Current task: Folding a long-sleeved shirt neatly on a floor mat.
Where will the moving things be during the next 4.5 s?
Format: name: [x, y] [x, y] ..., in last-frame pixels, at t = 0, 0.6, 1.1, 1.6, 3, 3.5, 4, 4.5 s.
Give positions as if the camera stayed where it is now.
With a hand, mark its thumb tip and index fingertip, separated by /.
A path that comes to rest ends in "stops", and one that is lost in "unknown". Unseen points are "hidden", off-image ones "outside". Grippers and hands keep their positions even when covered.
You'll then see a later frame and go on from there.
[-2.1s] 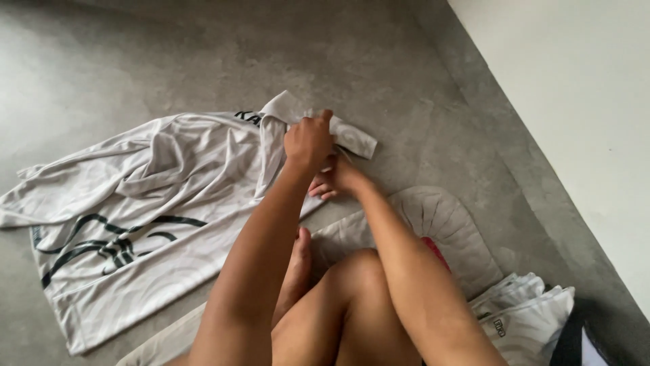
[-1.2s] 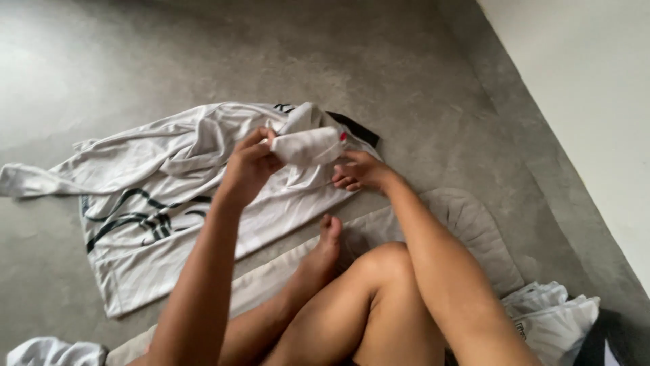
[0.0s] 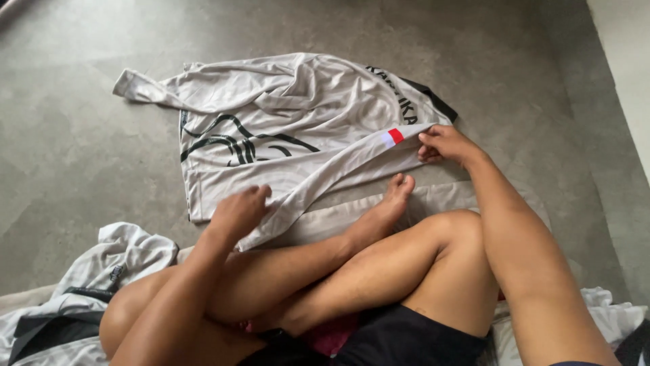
left hand: [268, 211]/[266, 196] [261, 211]/[259, 207] [243, 206]/[240, 198] [243, 205]/[236, 196] [233, 199]/[234, 188] [218, 185]/[215, 178] [215, 187]/[199, 177] [202, 186]/[190, 171]
right hand: [422, 135]/[424, 138] [420, 133]/[416, 131] [434, 136]/[429, 142] [436, 145]/[437, 145] [372, 138]/[368, 132] [373, 142]/[369, 126] [384, 135]/[386, 131] [401, 137]/[404, 138]

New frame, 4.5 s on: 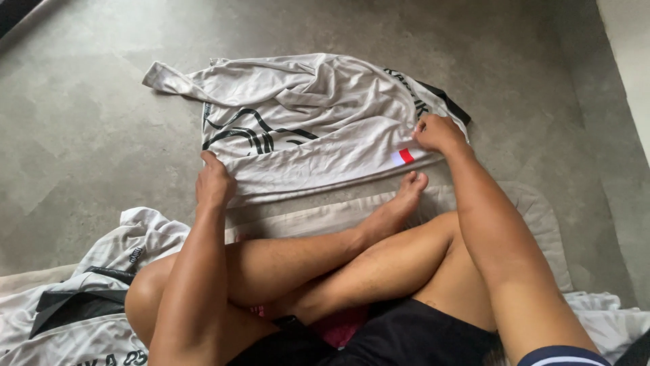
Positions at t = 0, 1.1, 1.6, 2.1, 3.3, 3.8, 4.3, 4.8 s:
white long-sleeved shirt with black collar: [320, 128] [318, 123] [322, 123] [320, 125] [328, 126] [326, 128] [332, 132] [334, 133]
left hand: [222, 175]/[210, 160] [225, 184]/[206, 165] [222, 182]/[208, 169] [252, 191]/[246, 191] [233, 179]/[196, 170] [226, 180]/[214, 189] [240, 172]/[225, 149] [241, 170]/[224, 159]
right hand: [418, 135]/[420, 136] [448, 148]/[449, 148] [449, 150]/[449, 149] [423, 156]/[423, 152] [468, 147]/[471, 140] [474, 148]/[469, 149] [479, 128]/[477, 117] [486, 128]/[485, 123]

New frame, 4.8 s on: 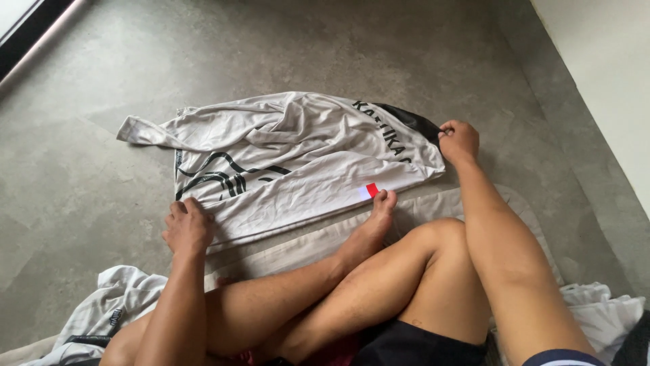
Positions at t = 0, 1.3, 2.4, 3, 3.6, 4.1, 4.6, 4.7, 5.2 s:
left hand: [210, 215]/[191, 207] [211, 214]/[195, 205] [211, 215]/[195, 204] [212, 214]/[195, 205] [211, 214]/[201, 206] [212, 216]/[202, 207] [213, 216]/[208, 209] [212, 216]/[209, 210] [206, 213]/[202, 207]
right hand: [442, 137]/[441, 132] [422, 106]/[425, 105] [405, 136]/[414, 122] [418, 137]/[426, 124] [414, 146]/[412, 143] [403, 173]/[404, 163] [403, 178]/[402, 171] [405, 176]/[403, 168] [402, 166]/[401, 158]

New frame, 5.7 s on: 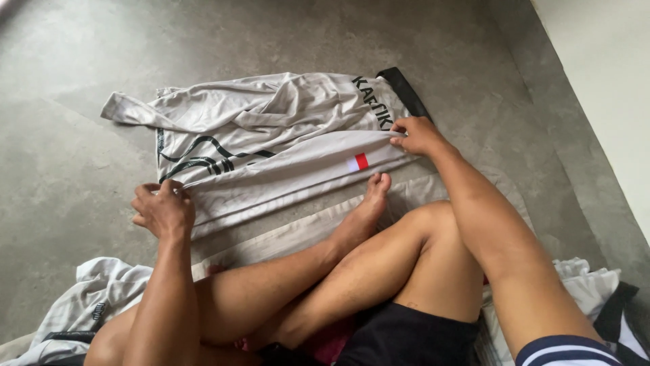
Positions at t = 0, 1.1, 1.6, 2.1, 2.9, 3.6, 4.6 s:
left hand: [183, 195]/[179, 190] [181, 210]/[143, 207] [181, 223]/[154, 218] [187, 211]/[156, 203] [186, 217]/[153, 210] [179, 222]/[155, 213] [185, 217]/[179, 214]
right hand: [393, 142]/[393, 134] [429, 148]/[436, 135] [440, 141]/[448, 133] [409, 145]/[416, 130] [418, 141]/[440, 124] [418, 142]/[439, 129] [415, 140]/[422, 120]

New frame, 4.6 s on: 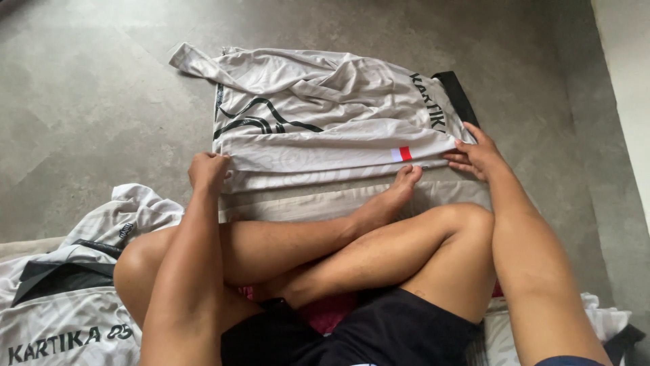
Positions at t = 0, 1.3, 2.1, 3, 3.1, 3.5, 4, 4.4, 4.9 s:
left hand: [225, 162]/[219, 159] [225, 170]/[225, 170] [229, 154]/[228, 148] [235, 156]/[233, 150] [235, 158]/[234, 155] [230, 155]/[229, 153] [234, 153]/[229, 148] [229, 152]/[225, 146] [240, 162]/[215, 144]
right hand: [458, 141]/[468, 123] [457, 150]/[456, 149] [429, 138]/[426, 132] [412, 147]/[414, 137] [412, 147]/[413, 140] [414, 147]/[412, 143] [419, 147]/[419, 137] [425, 142]/[423, 137] [476, 136]/[475, 133]

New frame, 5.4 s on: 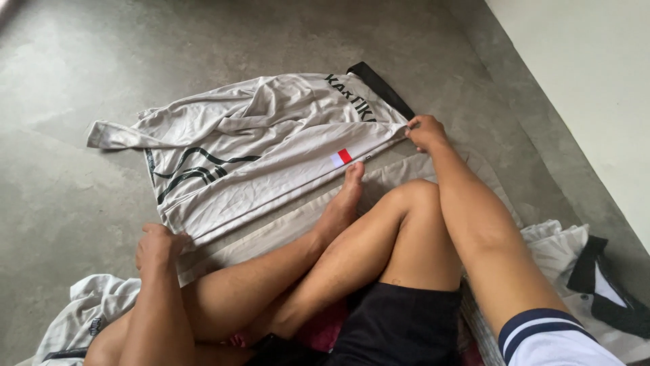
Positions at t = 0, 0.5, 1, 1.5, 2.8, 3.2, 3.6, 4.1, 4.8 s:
left hand: [183, 234]/[152, 235] [183, 238]/[172, 242] [178, 237]/[155, 236] [176, 227]/[154, 214] [169, 215]/[167, 212] [168, 214]/[162, 205] [180, 207]/[176, 203] [215, 228]/[214, 224] [213, 237]/[205, 234]
right hand: [409, 133]/[410, 128] [416, 125]/[416, 126] [418, 128]/[421, 127] [384, 126]/[382, 118] [355, 138]/[354, 131] [356, 135]/[352, 128] [400, 118]/[399, 115] [412, 134]/[409, 123] [425, 126]/[414, 126]

